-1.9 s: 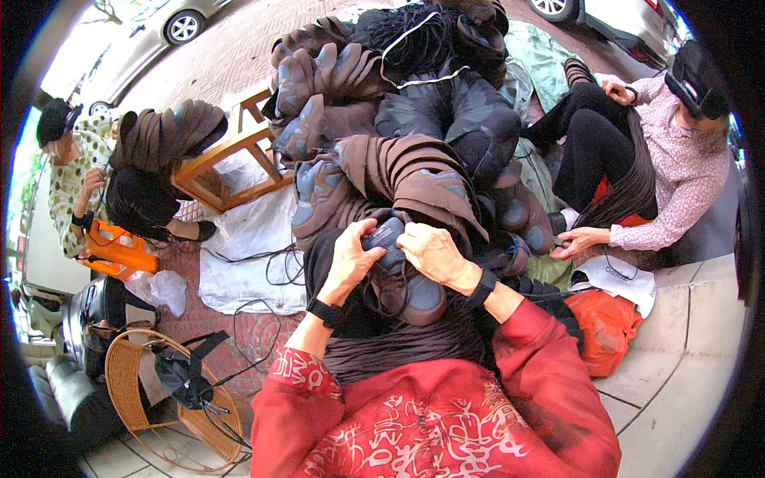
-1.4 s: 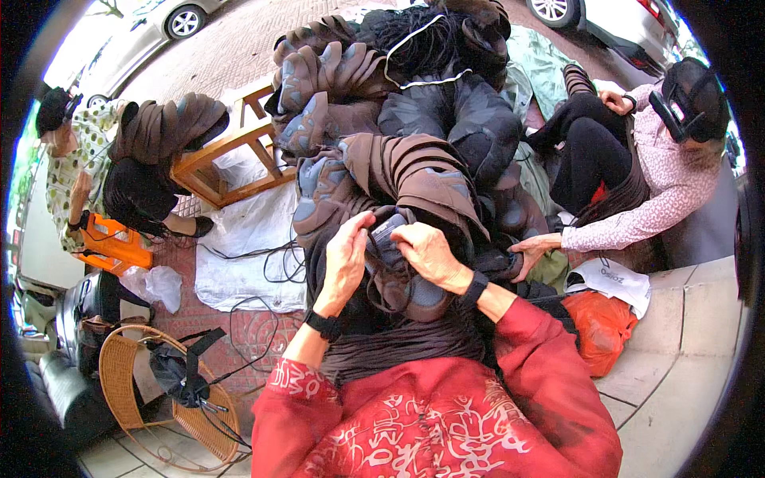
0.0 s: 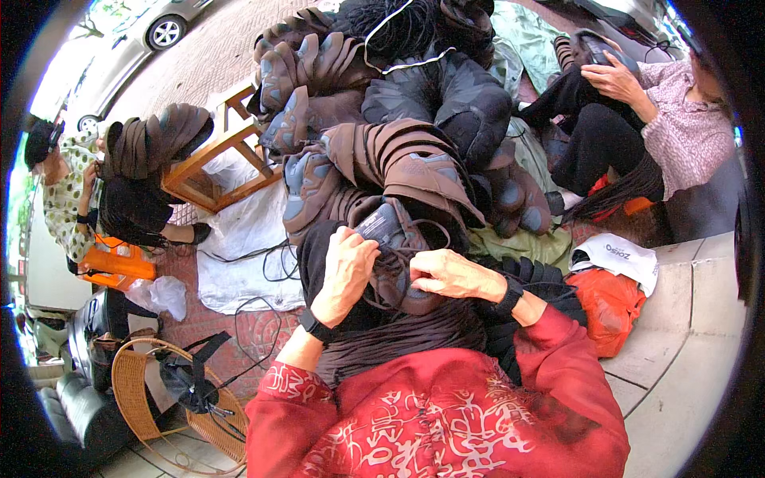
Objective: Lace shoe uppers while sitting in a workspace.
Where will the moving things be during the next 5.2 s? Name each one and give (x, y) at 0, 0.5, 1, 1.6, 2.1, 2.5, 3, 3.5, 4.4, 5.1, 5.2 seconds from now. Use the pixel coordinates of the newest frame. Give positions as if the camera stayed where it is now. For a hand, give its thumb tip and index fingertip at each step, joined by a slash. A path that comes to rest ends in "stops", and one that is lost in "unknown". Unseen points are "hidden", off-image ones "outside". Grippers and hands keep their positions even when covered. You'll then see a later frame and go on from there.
brown shoelace: (398, 251) (400, 249) (392, 248) (392, 248) (393, 248) (391, 248) (397, 235) (388, 253) (378, 258) (380, 245) (380, 246)
left hand: (378, 254)/(377, 247) (381, 245)/(376, 245) (375, 246)/(375, 241) (378, 244)/(378, 238) (376, 241)/(378, 235) (374, 238)/(374, 235) (371, 244)/(370, 236) (368, 249)/(367, 242) (347, 270)/(338, 273) (256, 294)/(272, 288) (248, 294)/(265, 286)
right hand: (417, 285)/(419, 279) (415, 288)/(419, 280) (389, 223)/(391, 220) (395, 235)/(395, 230) (394, 235)/(392, 228) (392, 237)/(391, 227) (435, 199)/(441, 197) (392, 230)/(392, 223) (418, 240)/(403, 213) (412, 236)/(409, 227) (412, 235)/(410, 225)

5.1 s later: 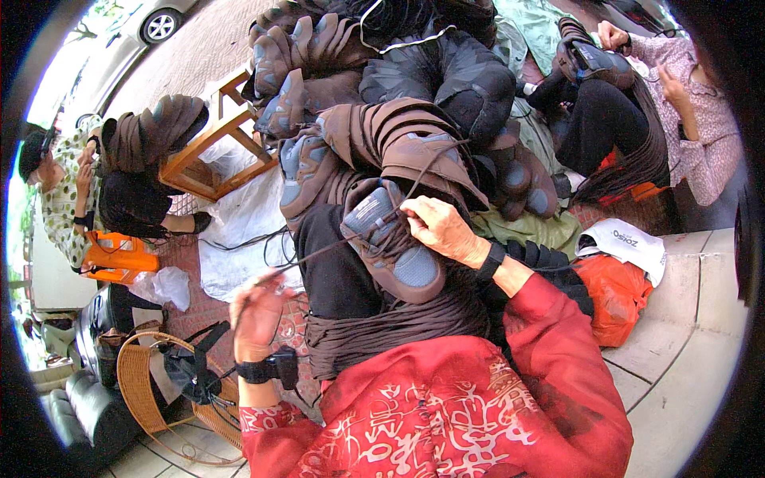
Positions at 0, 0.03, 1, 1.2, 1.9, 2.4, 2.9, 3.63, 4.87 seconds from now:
left hand: (251, 285)/(268, 278) (243, 285)/(261, 276) (378, 245)/(375, 238) (387, 248)/(383, 245) (370, 251)/(362, 249) (359, 242)/(353, 246) (370, 251)/(363, 248) (362, 247)/(349, 251) (365, 242)/(359, 227)
right hand: (411, 220)/(408, 210) (412, 219)/(409, 208) (408, 202)/(403, 192) (407, 206)/(407, 204) (406, 217)/(410, 208) (401, 223)/(409, 209) (399, 225)/(409, 209) (388, 223)/(401, 212) (398, 214)/(393, 203)

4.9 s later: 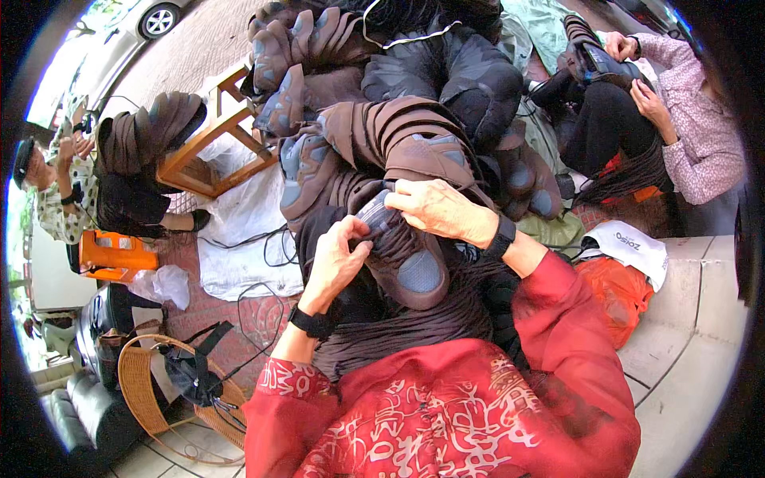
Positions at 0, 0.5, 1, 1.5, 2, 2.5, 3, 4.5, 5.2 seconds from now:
left hand: (368, 246)/(362, 230) (372, 240)/(362, 232) (373, 235)/(366, 227) (369, 233)/(364, 227) (386, 252)/(358, 214) (351, 246)/(339, 236) (290, 305)/(295, 304) (385, 194)/(387, 198) (389, 192)/(390, 195)
right hand: (402, 218)/(397, 206) (400, 215)/(401, 212) (400, 215)/(401, 207) (397, 208)/(398, 202) (401, 202)/(400, 197) (416, 197)/(421, 194) (492, 155)/(491, 152) (414, 205)/(416, 204) (413, 202)/(412, 196)

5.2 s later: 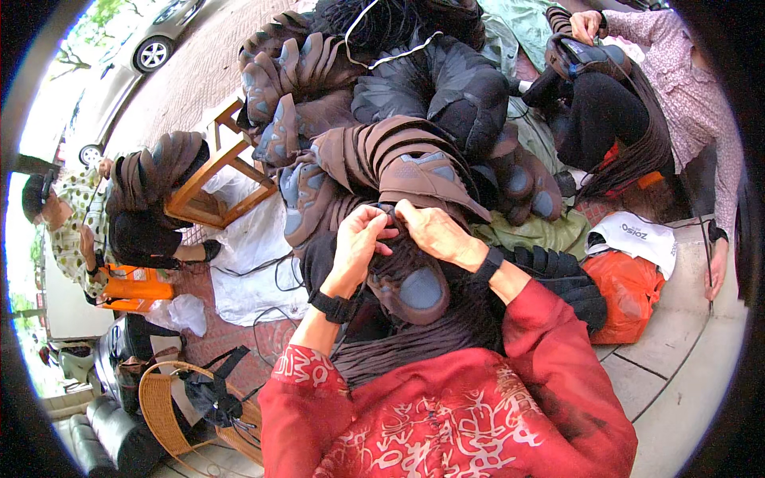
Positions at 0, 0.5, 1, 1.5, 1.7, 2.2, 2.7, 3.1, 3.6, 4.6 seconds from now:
brown shoelace: (394, 249) (381, 269) (381, 270) (381, 268) (384, 268) (388, 251) (385, 263) (387, 251) (391, 243) (398, 243)
left hand: (383, 214)/(385, 217) (349, 276)/(349, 274) (357, 271)/(359, 273) (360, 267)/(364, 272) (357, 266)/(348, 262) (361, 269)/(356, 269) (359, 273)/(351, 271) (345, 279)/(338, 273) (380, 227)/(374, 221) (393, 232)/(388, 225)
right hand: (408, 221)/(407, 215) (372, 253)/(365, 244) (378, 262)/(364, 254) (379, 262)/(364, 254) (370, 255)/(368, 253) (408, 171)/(407, 160) (377, 242)/(376, 239) (380, 209)/(380, 200) (405, 223)/(387, 213) (409, 229)/(393, 215)

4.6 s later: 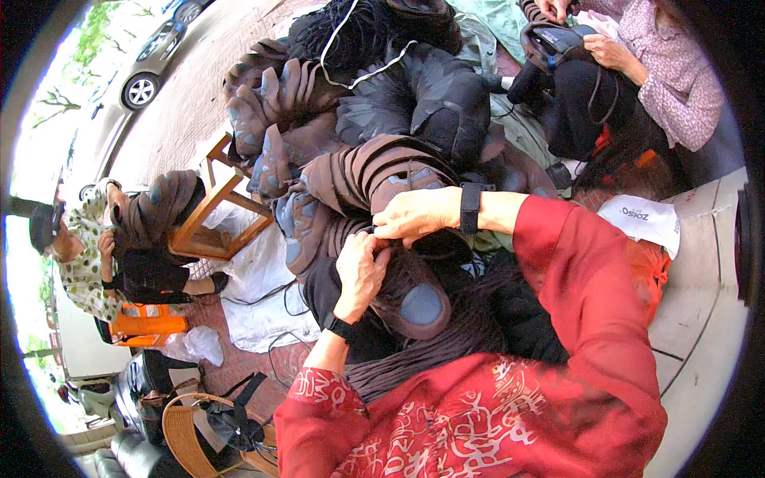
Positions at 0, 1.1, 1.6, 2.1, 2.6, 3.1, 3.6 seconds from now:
left hand: (388, 252)/(383, 246) (386, 247)/(382, 245) (386, 247)/(385, 242) (393, 244)/(391, 241) (386, 256)/(383, 254) (359, 277)/(352, 263) (365, 268)/(360, 273)
right hand: (403, 247)/(386, 236) (416, 251)/(407, 239) (403, 240)/(406, 235) (406, 239)/(408, 236) (402, 243)/(407, 238) (416, 247)/(414, 240) (427, 282)/(427, 277)

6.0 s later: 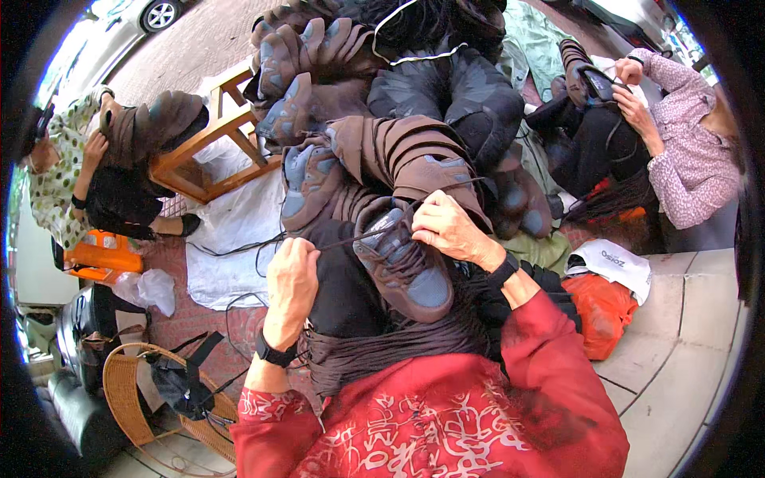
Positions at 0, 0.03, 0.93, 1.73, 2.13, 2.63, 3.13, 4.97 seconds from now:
left hand: (317, 253)/(314, 252) (317, 254)/(313, 253) (276, 274)/(272, 276) (356, 242)/(350, 227) (360, 234)/(352, 229) (330, 245)/(321, 264) (323, 255)/(315, 265) (331, 243)/(324, 245)
right hand: (417, 239)/(423, 231) (418, 240)/(424, 232) (420, 233)/(418, 222) (421, 230)/(421, 221) (421, 236)/(424, 232) (416, 210)/(420, 215) (422, 224)/(420, 220) (417, 230)/(415, 225)

